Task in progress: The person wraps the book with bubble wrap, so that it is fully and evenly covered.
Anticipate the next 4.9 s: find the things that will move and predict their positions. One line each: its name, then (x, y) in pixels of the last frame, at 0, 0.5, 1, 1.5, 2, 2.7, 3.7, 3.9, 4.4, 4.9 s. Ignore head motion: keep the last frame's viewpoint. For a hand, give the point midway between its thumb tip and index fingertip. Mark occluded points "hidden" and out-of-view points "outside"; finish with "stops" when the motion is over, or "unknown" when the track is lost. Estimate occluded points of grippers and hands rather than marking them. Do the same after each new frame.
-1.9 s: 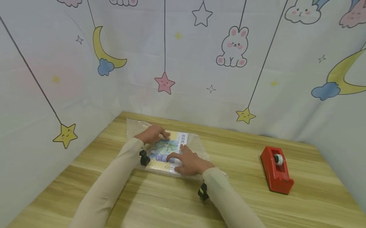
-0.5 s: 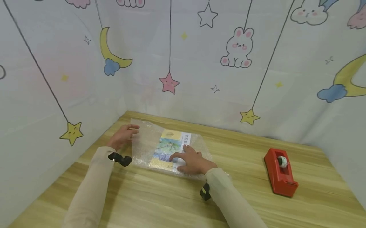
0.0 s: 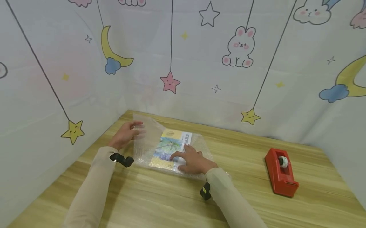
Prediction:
clear bubble wrap sheet: (173, 148) (173, 147) (176, 148) (178, 151) (180, 151) (180, 152) (181, 153) (181, 152) (182, 155) (183, 156)
left hand: (140, 127) (148, 124) (155, 124) (165, 128) (171, 135) (175, 138) (169, 148) stops
right hand: (171, 163) (172, 163) (171, 162) (171, 163) (171, 163) (171, 163) (171, 163) (171, 162) (190, 157) (207, 165)

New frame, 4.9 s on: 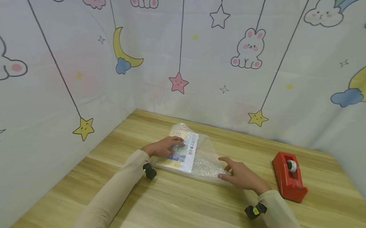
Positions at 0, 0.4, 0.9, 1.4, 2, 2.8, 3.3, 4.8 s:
clear bubble wrap sheet: (190, 155) (190, 155) (190, 155) (189, 155) (187, 152) (181, 149) stops
right hand: (214, 165) (215, 166) (215, 167) (214, 166) (207, 159) (187, 153) (183, 153) (170, 155)

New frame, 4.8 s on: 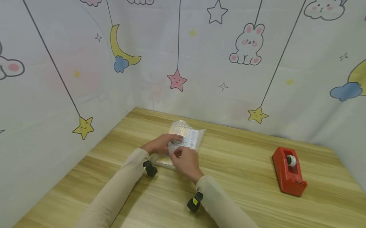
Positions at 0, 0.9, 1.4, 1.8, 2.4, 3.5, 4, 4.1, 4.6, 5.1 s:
strip of clear tape: hidden hidden hidden hidden hidden (295, 174) (296, 175) (296, 175) (299, 161) (301, 145)
right hand: (169, 153) (170, 158) (169, 157) (175, 158) (233, 158) (293, 175) (292, 177) (291, 177) (296, 158) (300, 137)

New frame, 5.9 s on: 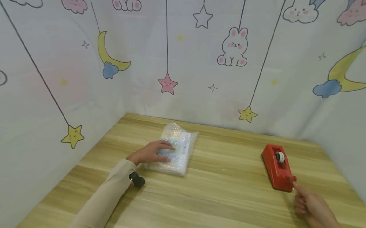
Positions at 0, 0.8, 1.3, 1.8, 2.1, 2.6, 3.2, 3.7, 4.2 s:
strip of clear tape: (289, 175) (286, 187) (259, 167) (221, 156) (208, 150) (193, 149) (181, 146) (178, 146) (175, 146)
right hand: (290, 186) (281, 187) (254, 169) (216, 159) (204, 152) (190, 151) (179, 148) (176, 147) (174, 146)

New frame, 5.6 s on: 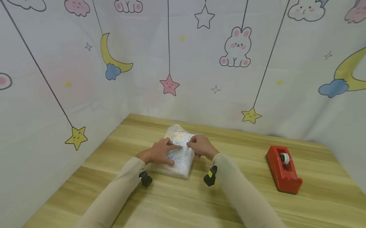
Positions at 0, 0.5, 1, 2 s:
right hand: (185, 146) (178, 151) (182, 155) unknown

